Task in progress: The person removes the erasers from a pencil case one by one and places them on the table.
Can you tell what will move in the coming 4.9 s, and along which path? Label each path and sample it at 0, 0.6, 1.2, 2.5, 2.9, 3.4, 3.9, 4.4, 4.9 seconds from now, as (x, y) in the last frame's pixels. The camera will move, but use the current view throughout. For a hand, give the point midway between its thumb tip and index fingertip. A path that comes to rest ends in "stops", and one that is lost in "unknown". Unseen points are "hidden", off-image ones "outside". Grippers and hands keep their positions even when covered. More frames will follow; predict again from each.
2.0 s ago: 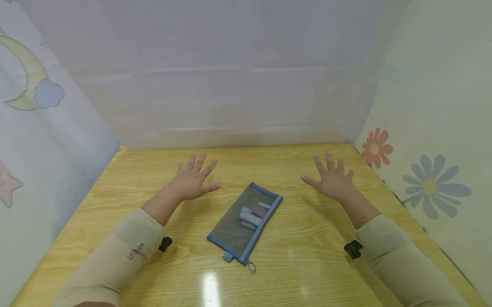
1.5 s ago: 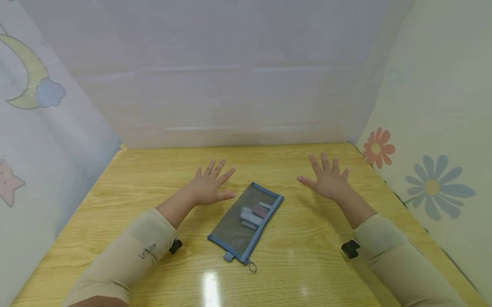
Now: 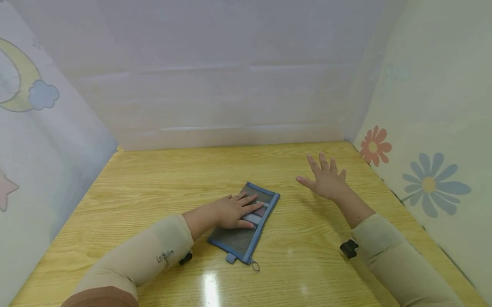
blue mesh pencil case: (242, 218) (240, 214) hidden (234, 205) stops
right hand: (310, 166) (310, 166) (306, 168) (299, 168) (292, 171) (275, 181) (265, 192) (258, 216) (264, 238)

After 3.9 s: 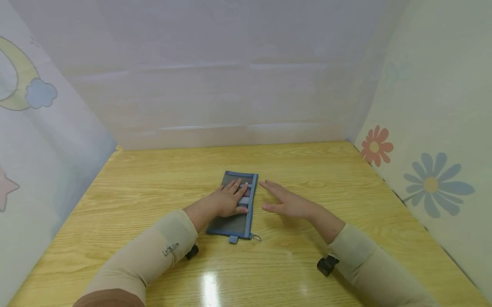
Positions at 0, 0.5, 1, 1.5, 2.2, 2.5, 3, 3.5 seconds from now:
right hand: (266, 193) (259, 217) (265, 239) (266, 238) (264, 232) stops

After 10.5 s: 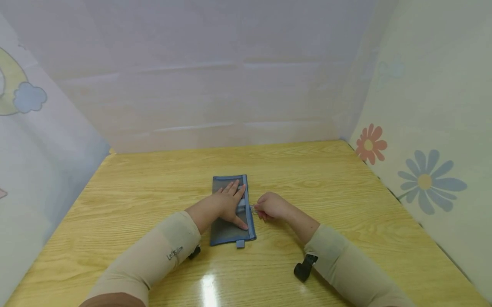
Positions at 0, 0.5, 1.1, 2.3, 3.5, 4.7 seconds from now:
right hand: (263, 213) (263, 213) (262, 211) (262, 206) (262, 197) (263, 199)

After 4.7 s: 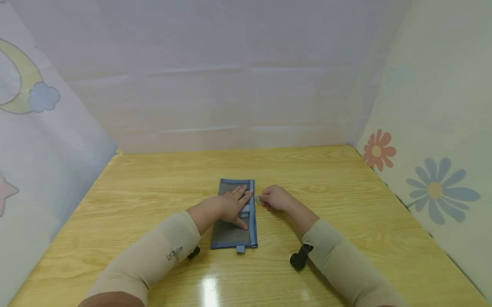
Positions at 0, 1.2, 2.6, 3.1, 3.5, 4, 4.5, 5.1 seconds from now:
right hand: (266, 202) (266, 201) (266, 193) (267, 189) (266, 187) (268, 184) (268, 184) (276, 188)

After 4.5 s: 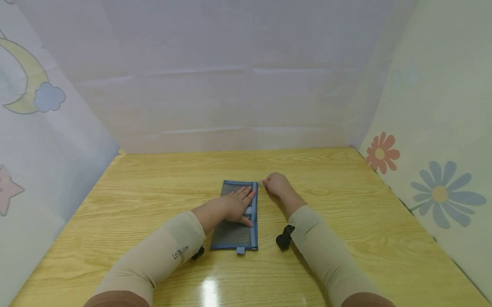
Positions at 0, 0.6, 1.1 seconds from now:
right hand: (270, 186) (278, 189) (279, 191)

